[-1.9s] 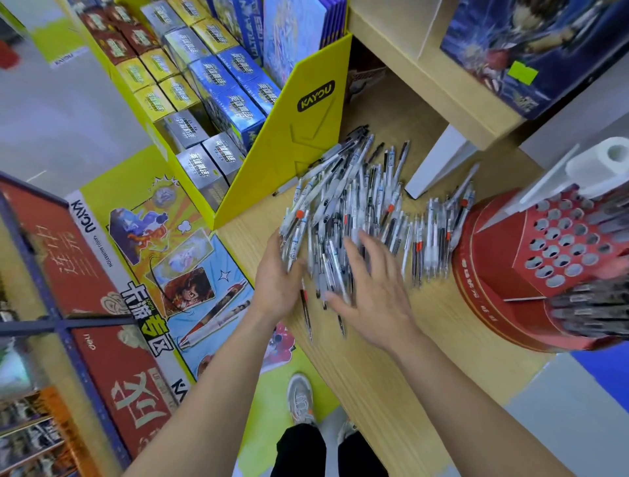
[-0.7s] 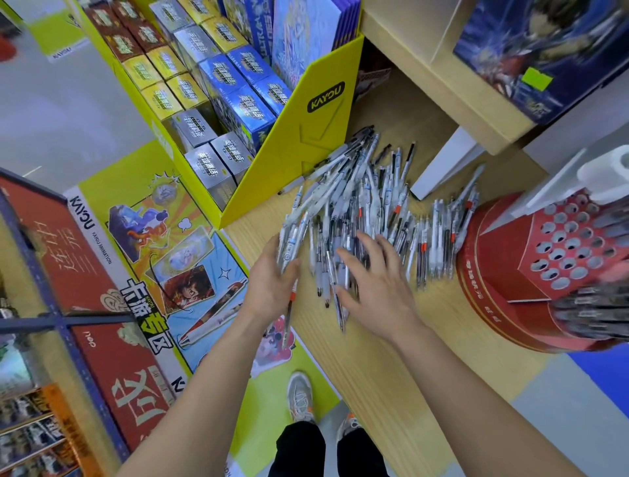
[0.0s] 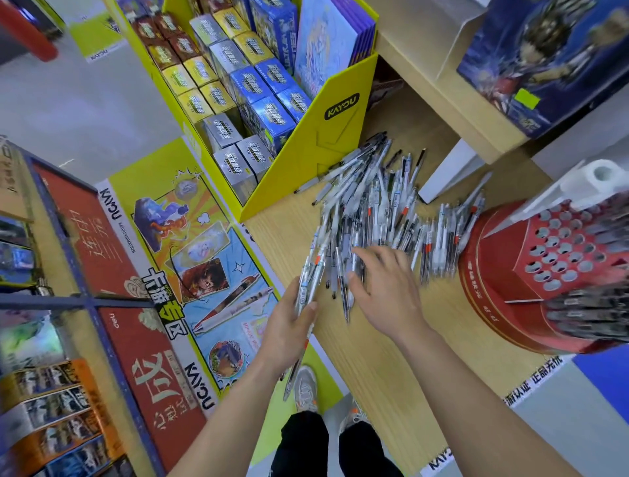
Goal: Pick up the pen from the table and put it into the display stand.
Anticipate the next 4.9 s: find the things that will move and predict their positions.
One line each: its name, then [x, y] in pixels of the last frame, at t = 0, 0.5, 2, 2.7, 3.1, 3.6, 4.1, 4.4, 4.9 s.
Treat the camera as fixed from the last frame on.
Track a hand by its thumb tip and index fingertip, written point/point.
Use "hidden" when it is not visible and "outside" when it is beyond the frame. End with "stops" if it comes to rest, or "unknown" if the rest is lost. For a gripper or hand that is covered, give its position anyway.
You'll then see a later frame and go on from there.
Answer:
bunch of white pens: [307, 290] [295, 302] [309, 241] [314, 271] [300, 255] [301, 211] [302, 213] [306, 213] [310, 224]
left hand: [314, 297]/[301, 272] [305, 305]/[294, 276] [317, 245]/[315, 232] [323, 268]/[327, 256] [307, 265]/[305, 247] [307, 219]/[290, 195] [317, 223]/[297, 213] [326, 225]/[306, 236] [322, 236]/[310, 240]
right hand: [351, 270]/[357, 247] [335, 236]/[337, 219] [335, 268]/[342, 286] [330, 263]/[339, 278] [336, 247]/[344, 275] [352, 239]/[356, 261] [351, 237]/[354, 258] [354, 238]/[353, 255] [353, 243]/[351, 257]

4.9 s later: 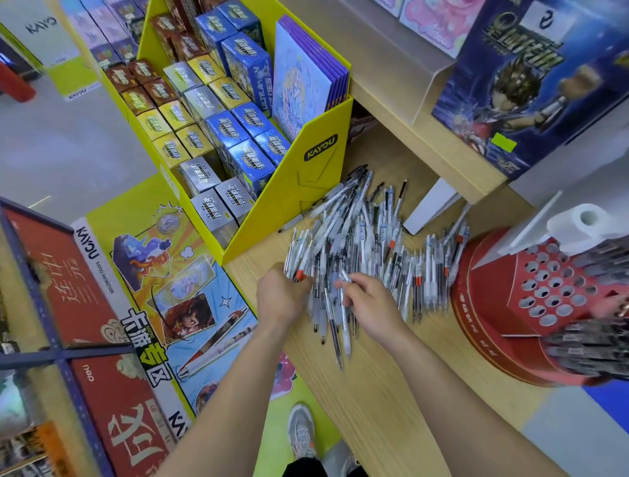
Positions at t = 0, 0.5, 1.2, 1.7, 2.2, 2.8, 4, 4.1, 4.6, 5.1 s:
bunch of white pens: [296, 264] [286, 294] [373, 367] outside outside outside outside outside outside outside
white gel pen: [345, 307] [340, 307] [458, 390] outside outside outside outside outside outside outside
left hand: [309, 275]/[297, 281] [311, 300]/[305, 313] [405, 379]/[396, 402] outside outside outside outside outside outside outside
right hand: [342, 283]/[341, 300] [323, 274]/[325, 295] [456, 348]/[451, 366] outside outside outside outside outside outside outside

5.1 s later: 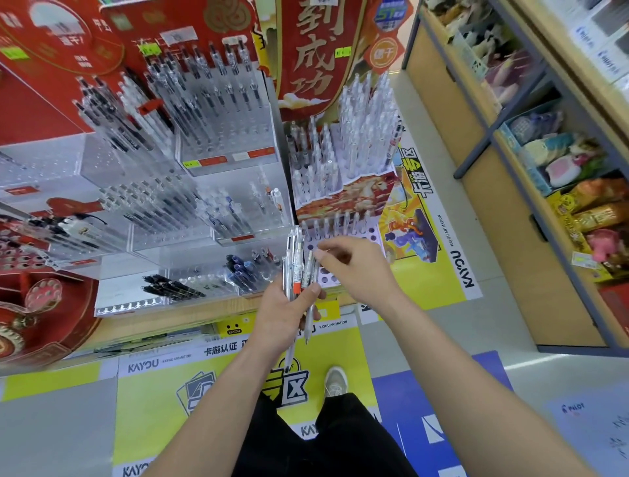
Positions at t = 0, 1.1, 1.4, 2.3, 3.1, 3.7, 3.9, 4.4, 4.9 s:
bunch of white pens: [297, 275] [300, 272] [303, 270] [300, 276] [307, 276] [269, 285] [260, 281] [253, 281] [240, 286]
white gel pen: [311, 270] [388, 213] [384, 216] [376, 216] [380, 219] hidden hidden hidden hidden
white gel pen: hidden hidden hidden [312, 270] [319, 270] [316, 230] [312, 227] [310, 235] [302, 235]
left hand: [315, 284]/[313, 284] [318, 281]/[311, 283] [321, 279]/[315, 279] [321, 286]/[313, 288] [329, 284]/[321, 287] [288, 296]/[282, 296] [279, 293]/[274, 292] [273, 290]/[268, 289] [259, 295]/[255, 293]
right hand: [319, 253]/[318, 250] [393, 215]/[390, 205] [389, 220]/[387, 209] [380, 214]/[379, 212] [315, 263]/[320, 253] [326, 221]/[319, 219] [323, 225]/[313, 222] [321, 235]/[311, 233] [303, 232]/[303, 229]

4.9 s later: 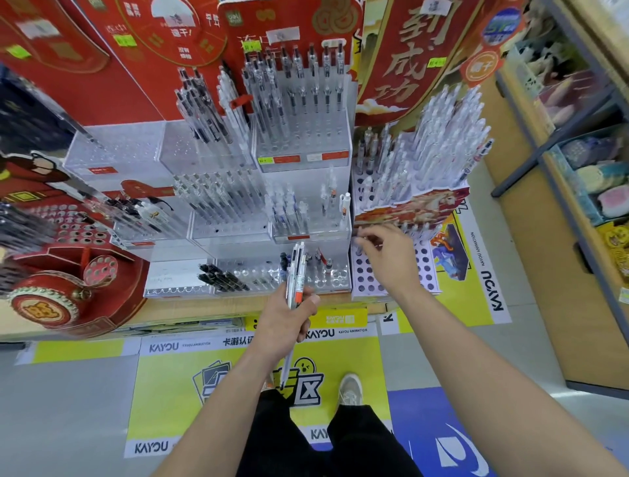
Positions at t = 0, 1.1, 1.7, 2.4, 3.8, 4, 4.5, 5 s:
bunch of white pens: [296, 285] [298, 283] [307, 283] [330, 279] [314, 275] [311, 277] [264, 263] outside
clear black-ink pen: hidden hidden [360, 240] [389, 242] [368, 239] [363, 241] [343, 229] outside
clear black-ink pen: hidden hidden hidden hidden [374, 240] [367, 243] [352, 232] outside
left hand: [315, 297]/[310, 295] [317, 297]/[312, 294] [327, 296]/[321, 295] [349, 287]/[339, 291] [329, 285]/[327, 287] [326, 287]/[323, 289] [282, 276]/[282, 280] outside
right hand: [360, 238]/[359, 235] [355, 239]/[363, 237] [360, 237]/[366, 239] [401, 215]/[401, 211] [364, 242]/[364, 234] [354, 245]/[360, 235] [345, 208]/[347, 202] outside

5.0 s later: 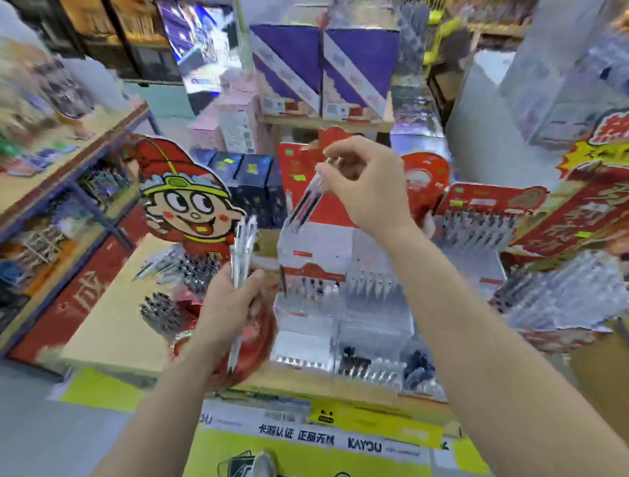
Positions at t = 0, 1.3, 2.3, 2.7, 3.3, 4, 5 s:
bunch of white pens: [241, 264] [238, 238] [282, 201] [260, 211] [255, 221] stops
clear black-ink pen: [306, 200] [292, 202] [308, 197] [303, 202] [307, 206] [299, 212] [299, 212]
clear black-ink pen: [313, 205] [299, 203] [312, 196] [314, 205] [318, 209] [313, 216] [313, 211]
left hand: [262, 272]/[258, 280] [248, 247]/[248, 252] [295, 211]/[292, 212] [271, 221]/[273, 219] [267, 230]/[267, 232] [265, 231]/[266, 229] [260, 229]/[264, 238]
right hand: [322, 165]/[324, 160] [287, 180]/[289, 174] [297, 183]/[300, 181] [303, 183]/[306, 183] [308, 183]/[310, 186] [295, 197]/[303, 208] [303, 199]/[310, 193]

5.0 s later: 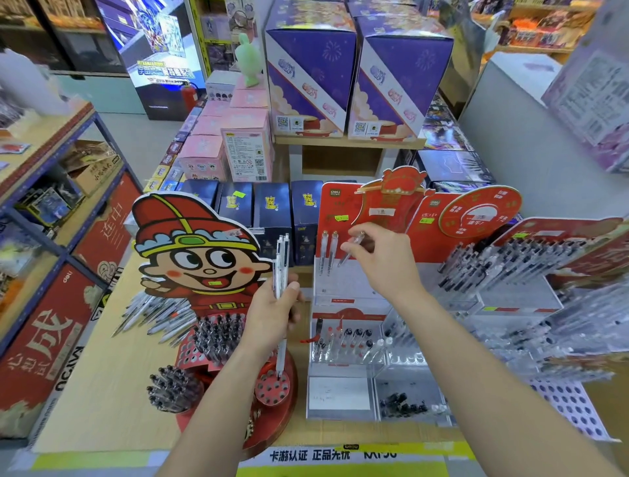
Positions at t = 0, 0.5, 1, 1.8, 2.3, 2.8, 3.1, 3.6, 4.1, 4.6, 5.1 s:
bunch of white pens: [282, 275] [281, 279] [287, 285] [348, 322] [528, 383] [522, 389] [524, 395] [525, 410] [552, 414] [520, 415] [523, 414]
white gel pen: hidden hidden hidden [416, 289] [625, 388] [568, 382] [542, 380] [553, 385] [562, 387] [573, 389] [573, 389]
white gel pen: hidden hidden hidden hidden hidden hidden hidden hidden [567, 404] [596, 388] [559, 384]
left hand: [294, 281]/[298, 290] [294, 284]/[298, 293] [298, 292]/[306, 291] [355, 337]/[362, 337] [529, 402]/[543, 407] [531, 407]/[539, 406] [531, 412]/[542, 414] [534, 428]/[541, 426] [566, 431]/[567, 428] [528, 428]/[542, 430] [534, 425]/[542, 419]
right hand: [344, 241]/[349, 232] [338, 239]/[341, 238] [341, 242]/[351, 245] [427, 261]/[433, 260] outside [569, 387]/[578, 384] [547, 388]/[545, 382] [563, 382]/[559, 377] [575, 398]/[584, 388] [595, 377]/[605, 374] [557, 385]/[562, 382]

